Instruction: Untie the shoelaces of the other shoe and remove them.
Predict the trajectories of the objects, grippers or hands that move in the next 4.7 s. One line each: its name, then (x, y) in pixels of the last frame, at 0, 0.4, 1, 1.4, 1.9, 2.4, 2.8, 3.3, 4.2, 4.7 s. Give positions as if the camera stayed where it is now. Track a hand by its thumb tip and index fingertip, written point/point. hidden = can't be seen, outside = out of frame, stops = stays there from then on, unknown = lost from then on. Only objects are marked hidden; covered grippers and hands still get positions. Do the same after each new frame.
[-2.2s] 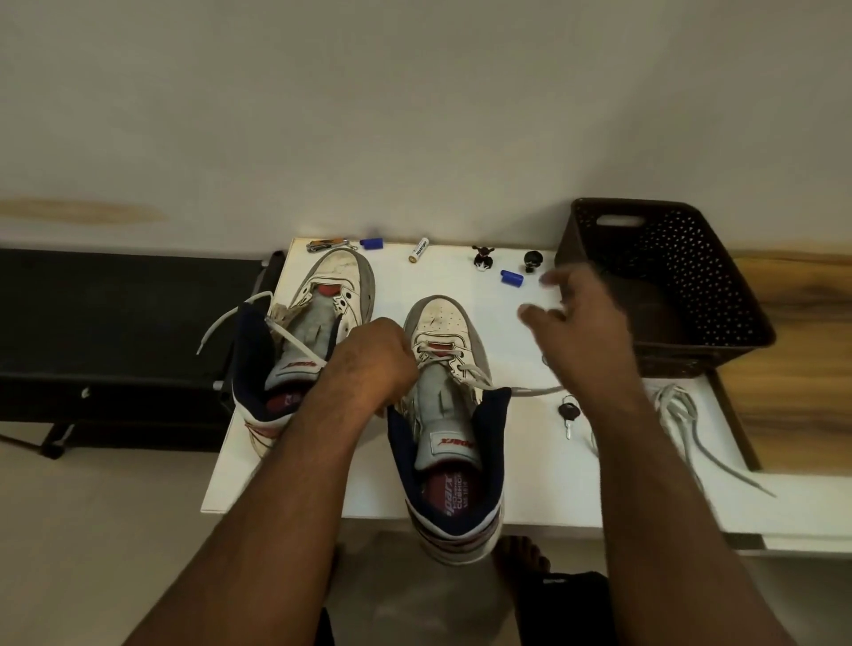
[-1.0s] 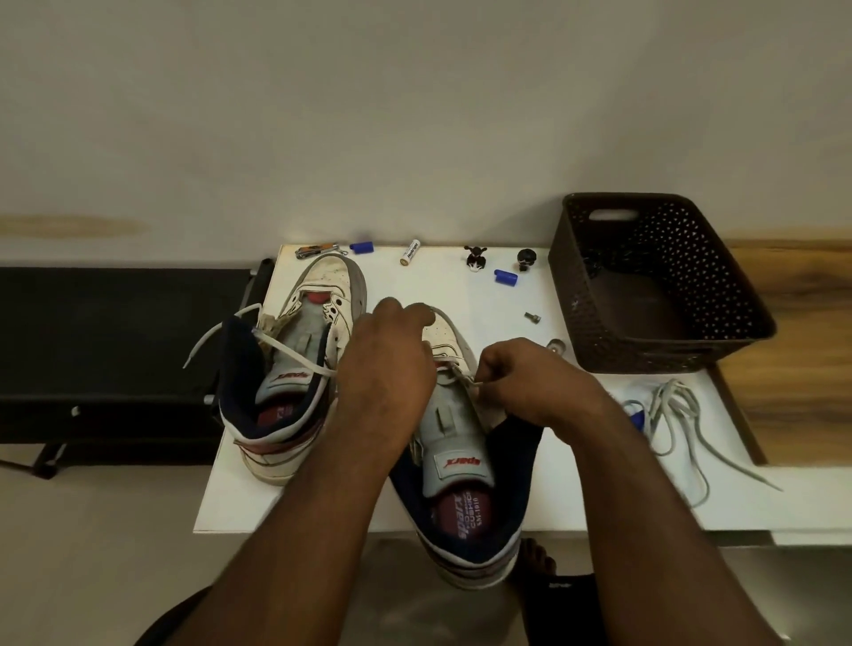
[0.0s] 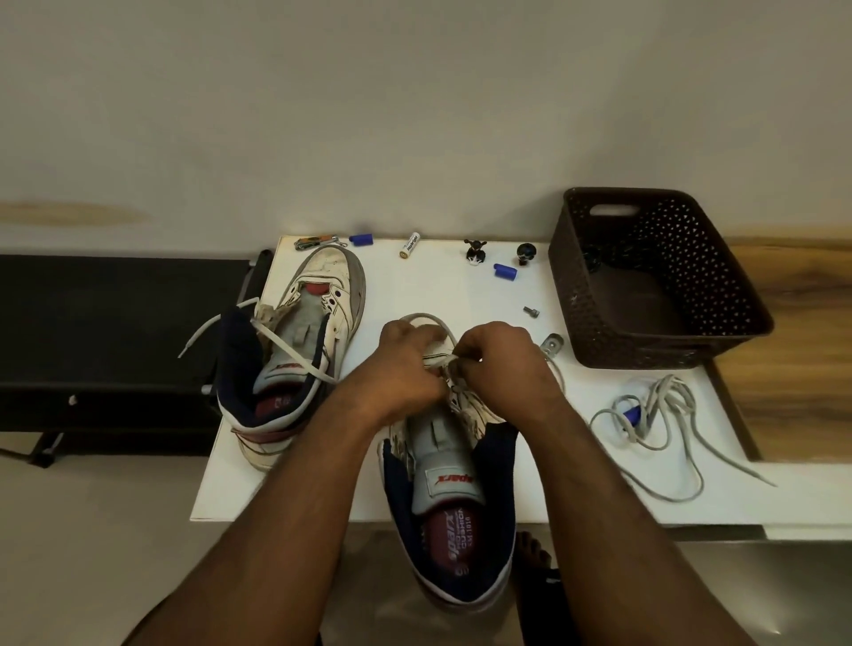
off-white shoelace: (449, 365) (455, 357) (459, 349) (494, 319) (460, 351) (474, 368) (454, 373) (499, 338) (455, 365) (507, 371)
left hand: (449, 387)/(450, 337) (448, 393)/(449, 342) (454, 386)/(442, 344) (454, 395)/(440, 347) (454, 395)/(443, 345) (451, 384)/(435, 345) (434, 374)/(430, 374) (445, 366)/(437, 364) (394, 365)/(421, 326) (415, 370)/(434, 360)
right hand: (457, 358)/(452, 355) (452, 356)/(467, 359) (446, 363)/(470, 371) (532, 244)/(534, 246) (457, 364)/(459, 375) (481, 352)/(489, 347) (462, 357)/(461, 355) (531, 284)/(531, 278) (464, 372)/(490, 389) (508, 286)/(527, 298)

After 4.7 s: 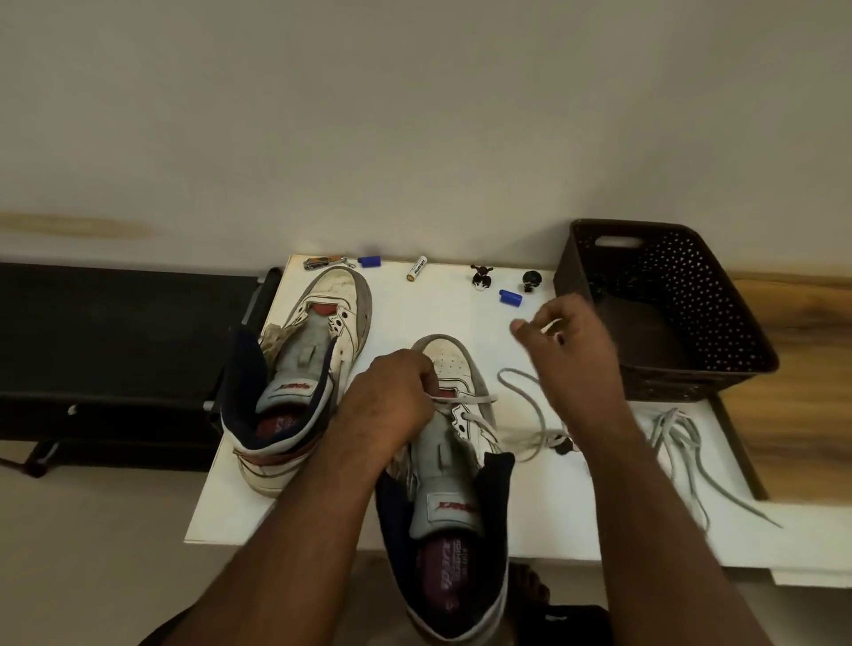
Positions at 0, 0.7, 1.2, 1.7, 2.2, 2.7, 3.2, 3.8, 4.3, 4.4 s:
white and navy sneaker: (445, 491) (469, 493) (435, 486) (464, 485) (437, 485) (450, 485) (433, 483) (431, 481) (432, 486) (432, 488)
off-white shoelace: (509, 402) (426, 311) (430, 380) (401, 307) (431, 343) (431, 341) (423, 359) (355, 283) (429, 360) (427, 362)
left hand: (417, 396)/(436, 387) (399, 291)/(406, 295) (409, 377)/(382, 375) (344, 253)/(360, 259) (409, 370)/(382, 375) (392, 317)/(401, 325) (412, 386)/(420, 359) (297, 207)/(315, 208) (438, 320)/(451, 317) (426, 301)/(436, 296)
right hand: (512, 318)/(531, 330) (447, 409)/(446, 375) (445, 387)/(443, 373) (452, 415)/(447, 393) (443, 406)/(430, 386) (454, 406)/(437, 360) (445, 401)/(430, 362) (445, 401)/(425, 380) (422, 378)/(415, 332) (411, 384)/(394, 369)

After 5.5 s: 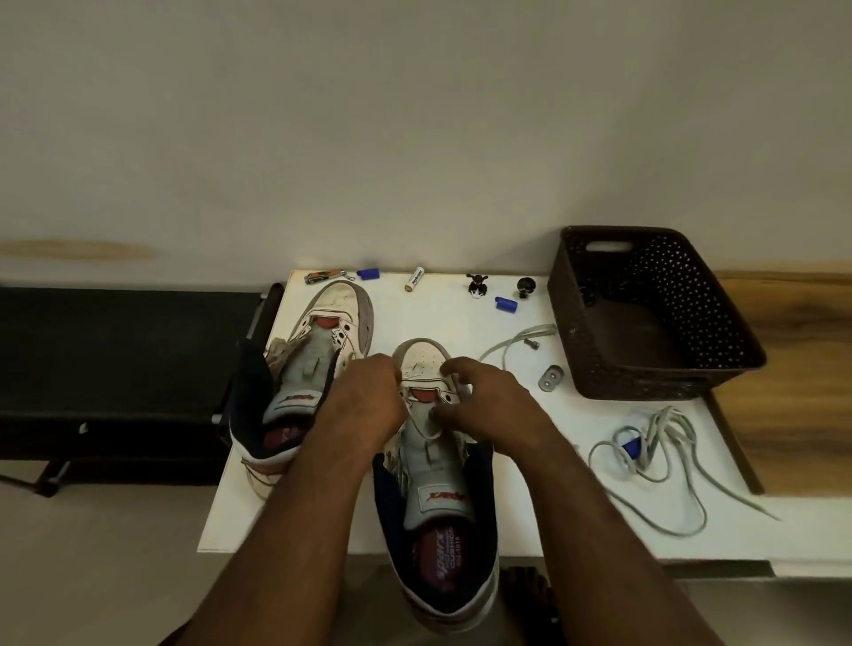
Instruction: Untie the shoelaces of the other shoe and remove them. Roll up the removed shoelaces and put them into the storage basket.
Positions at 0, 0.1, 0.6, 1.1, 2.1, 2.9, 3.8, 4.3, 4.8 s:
white and navy sneaker: (438, 486) (438, 488) (414, 425) (404, 418) stops
off-white shoelace: (426, 420) (426, 421) (511, 389) (476, 398) (484, 357) (480, 360) (491, 334) (484, 365) (470, 328)
left hand: (393, 391)/(401, 370) (391, 394)/(389, 383) (399, 310)/(398, 290) (442, 337)/(444, 360) (450, 317)/(465, 279) (440, 295)/(430, 314) (467, 339)/(458, 342) (450, 290)/(442, 303) (458, 325)/(430, 323)
right hand: (431, 410)/(438, 363) (434, 406)/(435, 364) (415, 338)/(432, 344) (535, 321)/(545, 294) (491, 302)/(470, 334) (481, 331)/(464, 305) (498, 301)/(488, 273) (468, 350)/(438, 354) (467, 333)/(453, 323)

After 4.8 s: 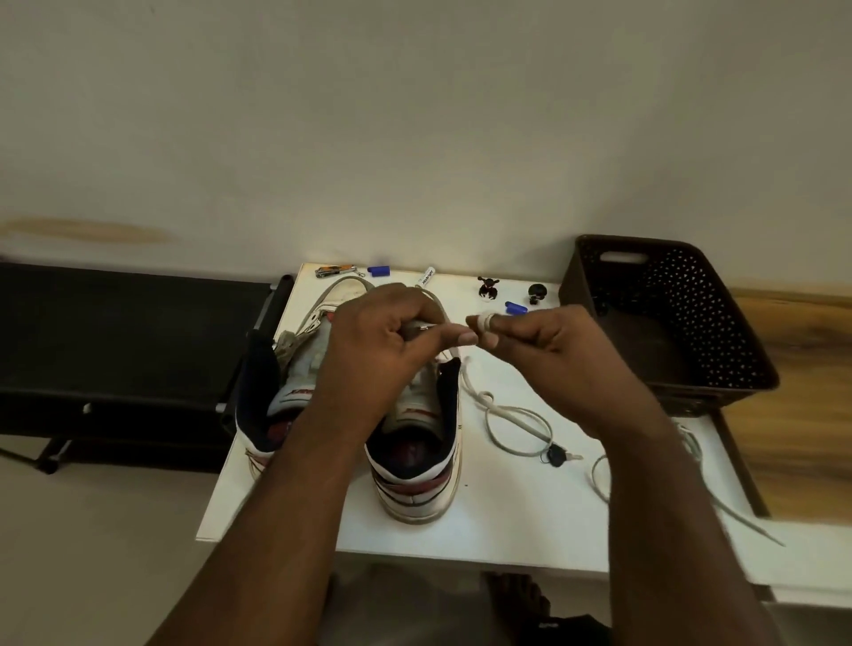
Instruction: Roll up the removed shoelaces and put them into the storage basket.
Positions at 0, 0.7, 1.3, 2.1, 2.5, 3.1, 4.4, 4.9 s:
off-white shoelace: (485, 333) (525, 289) (482, 361) (551, 312) (478, 323) (585, 270) (506, 323) (503, 323)
left hand: (474, 329)/(445, 326) (474, 295)/(466, 325) (468, 299)/(467, 314) (486, 312)/(479, 343) (492, 355)/(478, 343) (505, 337)/(501, 357) (491, 323)/(486, 343) (486, 321)/(506, 335)
right hand: (481, 337)/(467, 327) (545, 271)/(509, 239) (479, 355)/(443, 349) (568, 292)/(514, 276) (477, 328)/(460, 352) (598, 264)/(560, 230) (535, 299)/(512, 323) (520, 307)/(502, 332)

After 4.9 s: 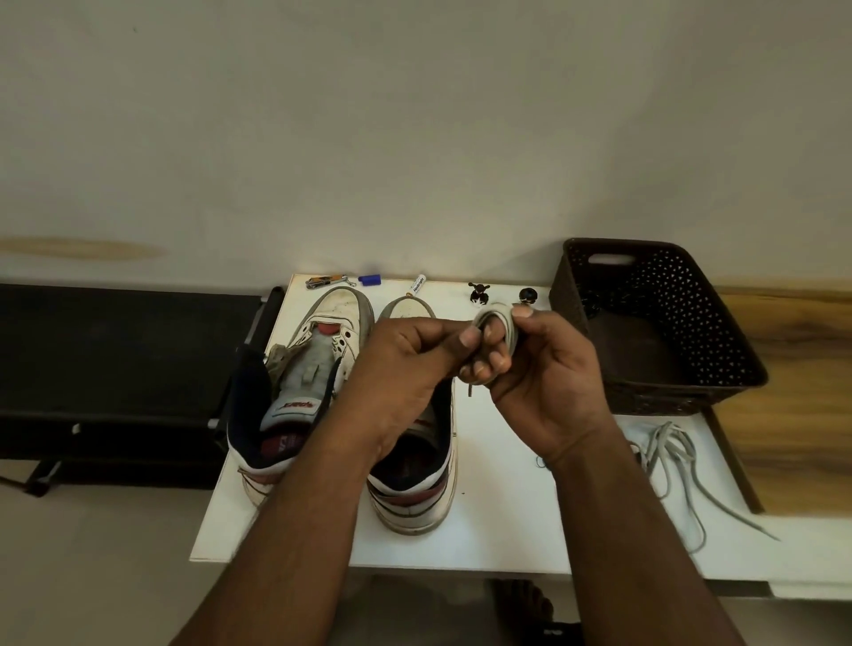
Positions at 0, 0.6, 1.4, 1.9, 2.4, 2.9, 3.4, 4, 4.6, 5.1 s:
off-white shoelace: (494, 333) (521, 330) (693, 315) (635, 369) (647, 377) (654, 380) stops
off-white shoelace: (672, 459) (672, 459) (672, 459) (672, 459) (672, 459) (724, 512) hidden hidden (488, 364) (479, 344)
left hand: (477, 330)/(498, 343) (502, 325)/(511, 335) (569, 392)/(549, 360) (530, 419)/(520, 407) (532, 418)/(526, 408) (538, 437)/(515, 391) (670, 454)/(678, 452) (297, 413)/(314, 385) (463, 344)/(470, 351) (456, 356)/(458, 360)
right hand: (510, 316)/(494, 342) (536, 303)/(530, 338) (713, 278)/(674, 300) (641, 370)/(638, 373) (647, 364)/(660, 371) (609, 486)/(592, 438) (643, 424)/(648, 425) (513, 441)/(504, 491) (561, 295)/(540, 259) (467, 357)/(454, 338)

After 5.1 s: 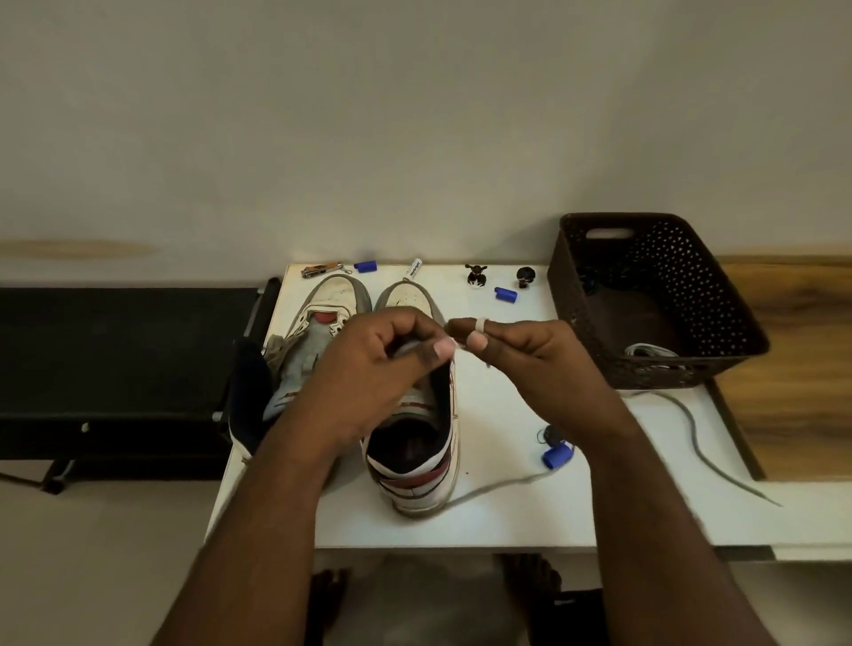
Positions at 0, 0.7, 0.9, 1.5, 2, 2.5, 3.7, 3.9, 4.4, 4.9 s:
off-white shoelace: (469, 333) (504, 337) (469, 369) (501, 347) (534, 286) (509, 357) (476, 387) (502, 364) (484, 355) (497, 376)
left hand: (452, 343)/(454, 347) (483, 370)/(480, 378) (472, 355)/(465, 362) (481, 360)/(478, 366) (509, 361)/(507, 366) (483, 320)/(491, 338) (452, 320)/(454, 323) (463, 308)/(476, 322) (478, 344)/(471, 337) (494, 350)/(487, 344)
right hand: (464, 343)/(450, 324) (502, 319)/(489, 288) (468, 378)/(448, 376) (501, 352)/(481, 347) (537, 291)/(512, 266) (521, 350)/(469, 346) (477, 383)/(450, 390) (514, 358)/(459, 357) (472, 345)/(453, 355) (492, 358)/(468, 373)

